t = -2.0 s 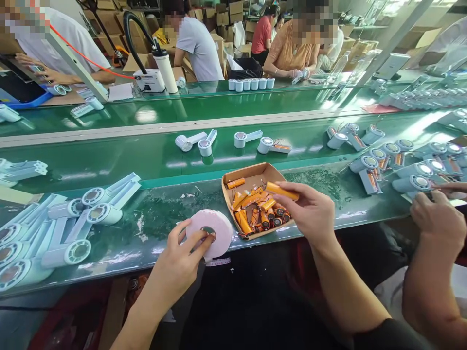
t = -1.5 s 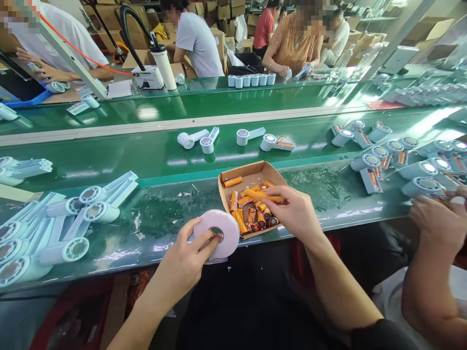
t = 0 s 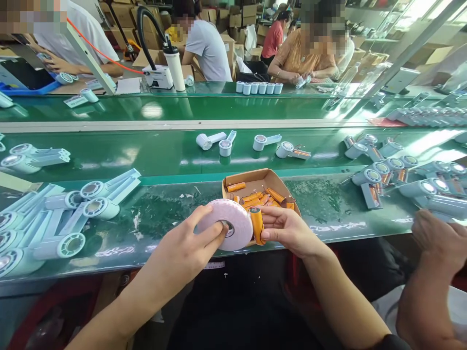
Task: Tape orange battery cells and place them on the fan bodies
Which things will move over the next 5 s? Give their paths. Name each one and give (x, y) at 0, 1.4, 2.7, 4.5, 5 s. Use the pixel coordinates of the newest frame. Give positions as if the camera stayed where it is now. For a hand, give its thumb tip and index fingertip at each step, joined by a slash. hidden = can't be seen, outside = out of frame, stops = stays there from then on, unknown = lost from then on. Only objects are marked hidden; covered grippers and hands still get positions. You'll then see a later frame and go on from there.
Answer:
white foam tape roll: (226, 226) hidden (174, 220) (131, 190) (192, 196)
orange battery cell: (257, 226) (349, 210) hidden (316, 152) (316, 152)
light blue fan body: (266, 141) (277, 144) (272, 158) (307, 149) (307, 149)
left hand: (209, 234)/(224, 232) (263, 153)/(263, 153) (272, 151)/(273, 153) (140, 217)/(135, 203) (186, 220)/(189, 206)
right hand: (260, 234)/(250, 207) (348, 196)/(344, 195) (276, 157)/(272, 161) (207, 296)/(219, 286) (235, 187)/(228, 188)

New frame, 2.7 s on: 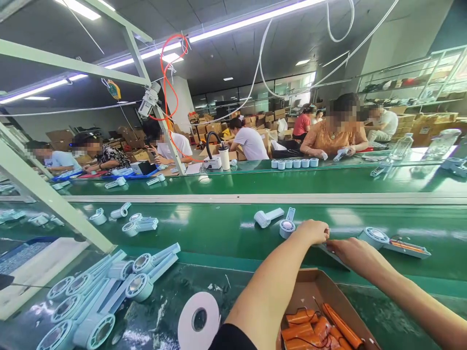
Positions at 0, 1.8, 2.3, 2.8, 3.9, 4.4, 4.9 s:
white foam tape roll: (199, 320) (170, 277) (224, 294) (239, 311) (218, 287) (215, 293) (211, 301)
light blue fan body: (327, 248) (384, 244) stops
left hand: (324, 237)/(327, 239) (166, 327)/(167, 304) (211, 346)/(218, 321) outside/(239, 334) (211, 314)/(216, 295) unknown
right hand: (333, 245)/(328, 250) outside (278, 291)/(269, 289) unknown

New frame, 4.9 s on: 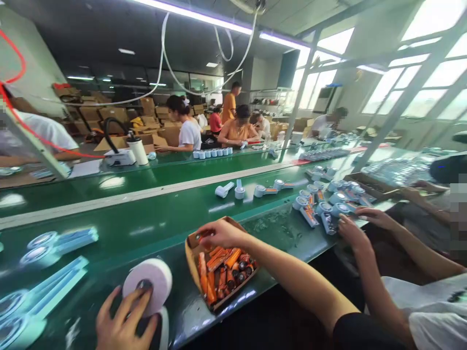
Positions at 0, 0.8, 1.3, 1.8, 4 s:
white foam tape roll: (147, 287) (184, 282) hidden hidden (147, 294)
orange battery cell: hidden (188, 259) (223, 241) (291, 222) (221, 195)
light blue fan body: (239, 191) (239, 191) (239, 191) (239, 191) (218, 209)
left hand: (150, 306)/(154, 289) (159, 304)/(186, 290) unknown
right hand: (201, 243)/(194, 241) (201, 262)/(189, 252) (228, 235)/(228, 222) (290, 228)/(290, 221) (223, 202)/(220, 199)

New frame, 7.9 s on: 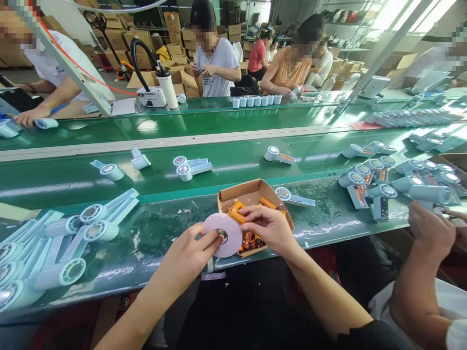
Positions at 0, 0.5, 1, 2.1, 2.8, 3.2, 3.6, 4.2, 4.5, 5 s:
white foam tape roll: (222, 235) hidden hidden (178, 234) (178, 234) (174, 241) (160, 230) (151, 235) (181, 235) (188, 235)
orange battery cell: (237, 216) (277, 209) (309, 203) (221, 176) (252, 172) (269, 170) (286, 168) stops
orange battery cell: hidden hidden hidden hidden hidden hidden hidden hidden (233, 204) (237, 246)
light blue fan body: (191, 170) (191, 170) (191, 170) (212, 179) (216, 179) (240, 170) (244, 181) stops

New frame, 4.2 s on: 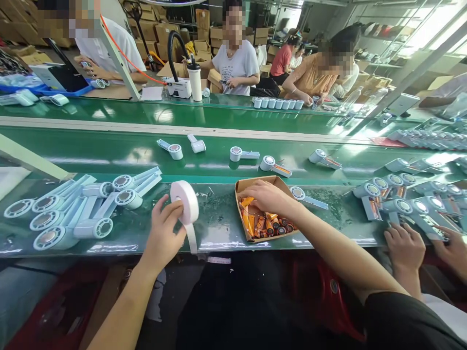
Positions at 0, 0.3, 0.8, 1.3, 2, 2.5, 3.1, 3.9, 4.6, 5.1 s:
white foam tape roll: (184, 202) (211, 207) (216, 208) (226, 212) (241, 211) (228, 220) (216, 209) (200, 195) stops
orange battery cell: hidden (253, 191) (261, 224) (276, 209) (263, 205) (352, 156) (336, 169) (276, 157) hidden hidden
light blue fan body: (242, 154) (242, 154) (242, 154) (242, 154) (242, 154) (242, 154) (272, 149) (269, 157) stops
left hand: (181, 220)/(188, 212) (195, 223)/(212, 213) (201, 224)/(218, 212) (208, 227)/(226, 219) (218, 216)/(230, 222) (204, 233)/(220, 228) (265, 161)/(265, 158) (268, 159)/(263, 157) (273, 159)/(269, 156) (263, 159)/(263, 151)
right hand: (249, 204)/(237, 201) (251, 195)/(246, 174) (267, 208)/(257, 212) (274, 222)/(265, 206) (257, 223)/(248, 209) (327, 164)/(325, 162) (329, 175)/(338, 161) (269, 165)/(266, 160) (270, 166)/(268, 165) (277, 161)/(272, 161)

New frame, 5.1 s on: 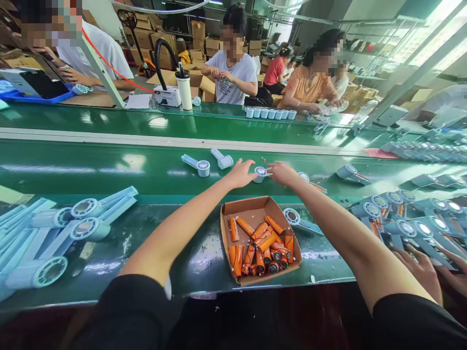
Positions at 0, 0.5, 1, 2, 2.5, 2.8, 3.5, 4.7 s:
white foam tape roll: (167, 287) (166, 243) (176, 260) (195, 263) (177, 235) (165, 229) stops
orange battery cell: hidden hidden (242, 250) (235, 241) (298, 228) (290, 234) (262, 178) (252, 187)
light blue fan body: (263, 174) (309, 189) stops
light blue fan body: (198, 165) (198, 165) (198, 165) (198, 165) (198, 165) (217, 163) (238, 186) (245, 187)
left hand: (254, 176)/(254, 167) (154, 260)/(165, 248) (173, 277)/(182, 263) (194, 271)/(208, 263) (186, 211)/(185, 201) (241, 168)/(227, 164) (227, 194)/(232, 193) (244, 182)/(245, 184)
right hand: (270, 178)/(264, 176) (243, 229)/(237, 219) (240, 268)/(242, 235) (226, 257)/(227, 232) (301, 230)/(305, 211) (294, 240)/(298, 221) (260, 183)/(259, 170) (253, 192)/(246, 186)

